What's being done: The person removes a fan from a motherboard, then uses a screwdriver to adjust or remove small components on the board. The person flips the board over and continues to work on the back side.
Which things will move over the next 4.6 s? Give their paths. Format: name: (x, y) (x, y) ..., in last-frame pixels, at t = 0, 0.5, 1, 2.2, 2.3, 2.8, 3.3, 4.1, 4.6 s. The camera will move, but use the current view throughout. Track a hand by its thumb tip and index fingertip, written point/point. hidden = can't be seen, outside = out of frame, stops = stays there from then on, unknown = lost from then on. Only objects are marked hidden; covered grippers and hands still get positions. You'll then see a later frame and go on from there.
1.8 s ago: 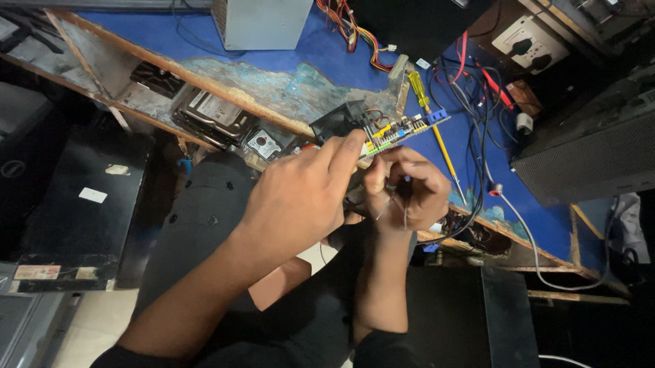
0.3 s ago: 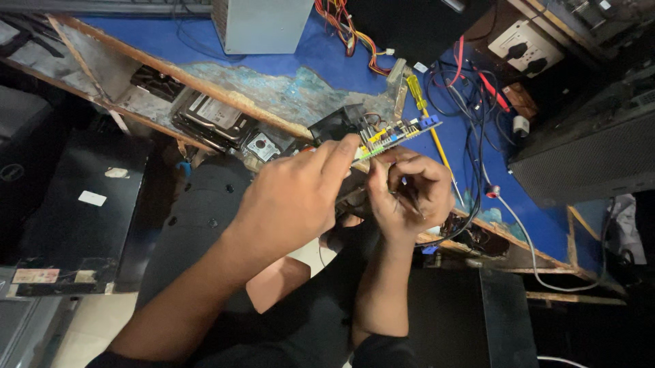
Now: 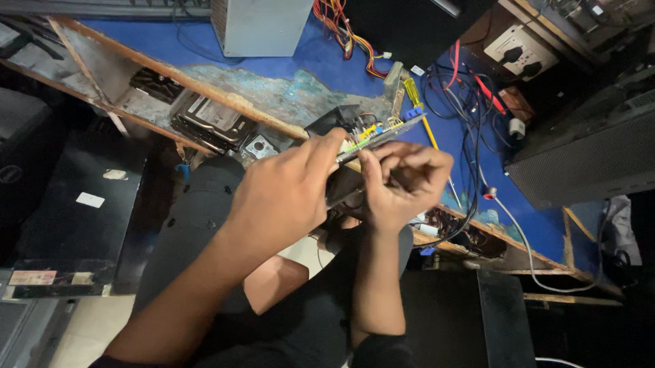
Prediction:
dark blue motherboard: (343, 158) (341, 159) (335, 159) (345, 154) (351, 156) (366, 158) (372, 160) stops
metal tweezers: (401, 182) (411, 170) (406, 157) (408, 184) (404, 189) (402, 199) stops
left hand: (320, 182)/(335, 129) (318, 180)/(336, 131) (321, 167)/(331, 125) (343, 158)/(335, 131) (346, 161)/(337, 136) (367, 167)/(359, 142) (369, 170)/(360, 147) (363, 173)/(362, 140) (365, 173)/(359, 147)
right hand: (368, 151)/(412, 159) (362, 151)/(409, 154) (361, 146)/(415, 114) (375, 142)/(418, 134) (386, 140)/(423, 150) (397, 151)/(435, 167) (402, 153)/(443, 170) (402, 155)/(437, 166) (399, 158)/(441, 163)

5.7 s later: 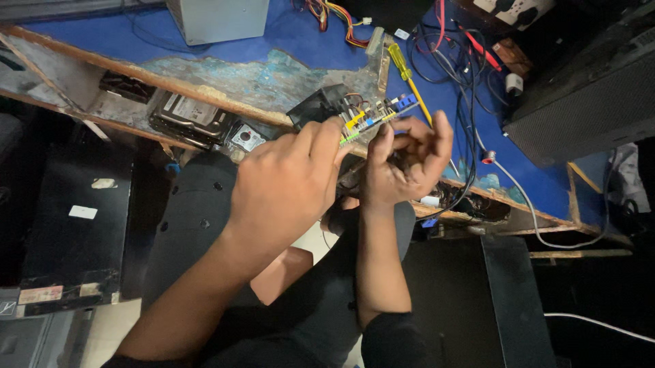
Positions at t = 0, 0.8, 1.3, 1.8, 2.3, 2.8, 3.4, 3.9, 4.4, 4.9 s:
dark blue motherboard: (348, 137) (352, 141) (356, 139) (355, 119) (335, 103) (351, 120) (351, 118) (363, 109) (377, 101) (381, 101)
metal tweezers: (399, 166) (387, 161) (390, 155) hidden hidden hidden (414, 117) (407, 84) (419, 74) (422, 75)
left hand: (344, 152)/(334, 122) (350, 153)/(338, 122) (358, 149)/(347, 120) (324, 123)/(314, 101) (301, 102)/(294, 83) (338, 106)/(330, 87) (337, 109)/(328, 88) (360, 84)/(339, 76) (378, 72)/(354, 59) (385, 71)/(359, 60)
right hand: (386, 125)/(440, 114) (390, 123)/(400, 127) (392, 121)/(403, 124) (417, 116)/(436, 115) (390, 109)/(412, 101) (392, 124)/(395, 95) (385, 108)/(396, 94) (405, 99)/(411, 81) (419, 85)/(428, 73) (425, 87)/(434, 73)

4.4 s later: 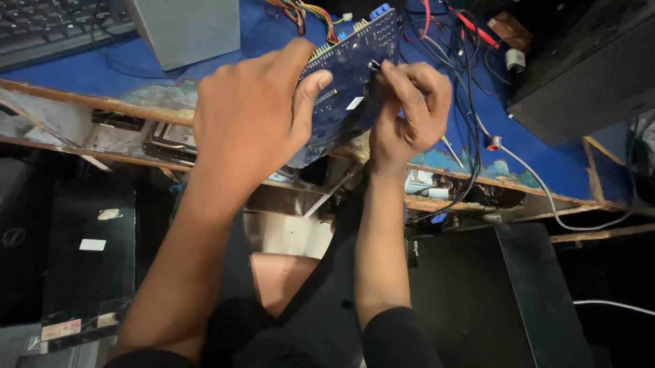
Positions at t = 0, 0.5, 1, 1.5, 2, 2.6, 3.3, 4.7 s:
dark blue motherboard: (333, 104) (337, 103) (343, 100) (347, 99) stops
metal tweezers: (381, 68) (385, 69) (396, 68) (397, 68) (394, 69) (395, 69) (394, 68) (448, 78)
left hand: (327, 74)/(302, 64) (336, 72)/(308, 64) (346, 68)/(322, 58) (351, 67)/(330, 49) (348, 68)/(328, 51) (351, 68)/(327, 59) stops
right hand: (385, 80)/(387, 67) (392, 81)/(395, 66) (395, 72)/(404, 66) (401, 71)/(408, 70) (400, 72)/(405, 70) (402, 78)/(405, 65) (405, 82)/(407, 67) (411, 73)/(405, 65)

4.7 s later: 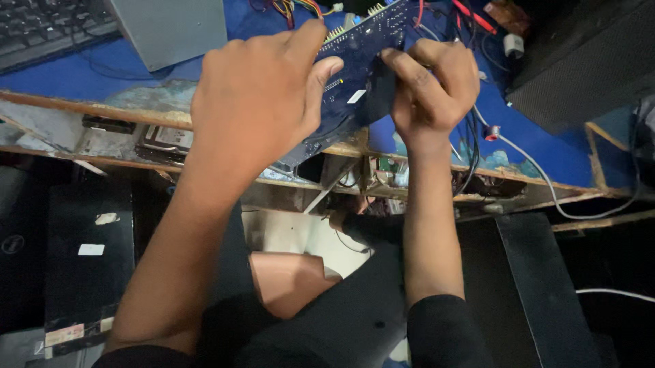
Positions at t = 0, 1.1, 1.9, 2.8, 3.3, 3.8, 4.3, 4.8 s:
dark blue motherboard: (335, 94) (333, 92) (329, 92) (315, 96) (303, 95) (308, 95) stops
metal tweezers: (435, 65) (426, 62) hidden hidden hidden (402, 86) (398, 85) (365, 82)
left hand: (334, 64)/(309, 50) (334, 55)/(310, 41) (327, 62)/(307, 41) (340, 75)/(309, 38) (330, 81)/(296, 48) (334, 90)/(301, 63) (339, 89)/(303, 58) (342, 85)/(305, 64)
right hand: (397, 62)/(390, 54) (390, 55)/(387, 46) (370, 47)/(390, 27) (371, 82)/(382, 36) (372, 84)/(388, 67) (368, 82)/(368, 82) (373, 82)/(368, 79) (373, 86)/(369, 81)

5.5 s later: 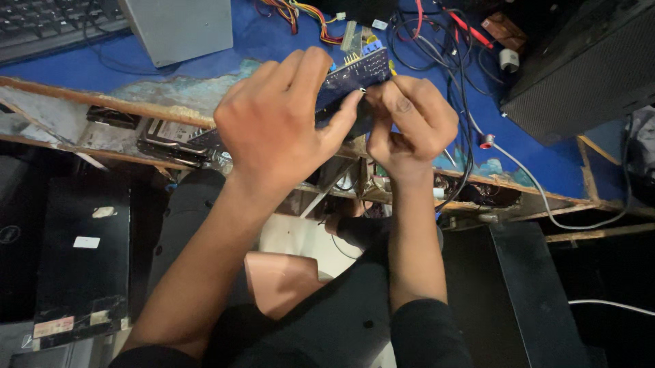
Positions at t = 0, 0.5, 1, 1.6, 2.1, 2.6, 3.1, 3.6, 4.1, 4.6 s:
dark blue motherboard: (319, 107) (318, 108) (314, 107) (310, 106) (303, 106) (301, 111) (305, 110) (309, 111) (314, 111) (319, 111)
metal tweezers: (370, 92) (366, 93) hidden hidden hidden hidden (389, 107) (394, 108) (396, 108) (398, 104)
left hand: (354, 91)/(321, 72) (351, 91)/(315, 76) (349, 93)/(311, 79) (352, 88)/(306, 81) (335, 89)/(293, 75) (337, 93)/(296, 80) (341, 96)/(300, 86) (345, 101)/(302, 89) (349, 101)/(308, 85) (349, 102)/(312, 88)
right hand: (387, 100)/(380, 90) (383, 105)/(380, 89) (370, 109)/(373, 91) (373, 113)/(377, 93) (366, 91)/(379, 75) (381, 89)/(387, 88) (371, 112)/(370, 98) (363, 99)/(374, 98) (365, 98)/(378, 100) (375, 93)/(392, 92)

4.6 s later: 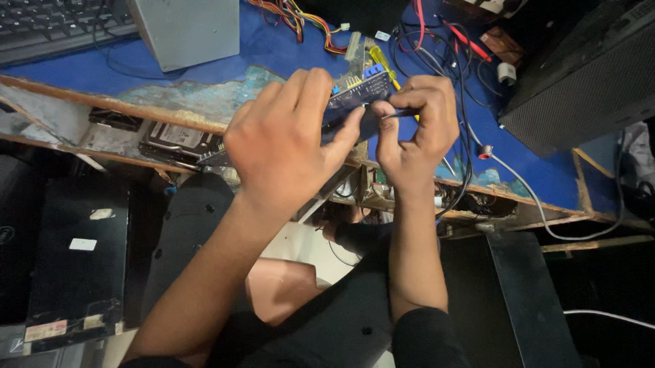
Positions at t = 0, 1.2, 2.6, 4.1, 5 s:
dark blue motherboard: (326, 118) (329, 119) (335, 123) (312, 126) (313, 126)
left hand: (357, 111)/(322, 96) (359, 114)/(326, 96) (365, 117)/(335, 96) (347, 115)/(308, 104) (350, 115)/(310, 103)
right hand: (381, 102)/(398, 102) (373, 99)/(392, 87) (380, 109)/(395, 85) (372, 117)/(374, 79) (374, 114)/(378, 81)

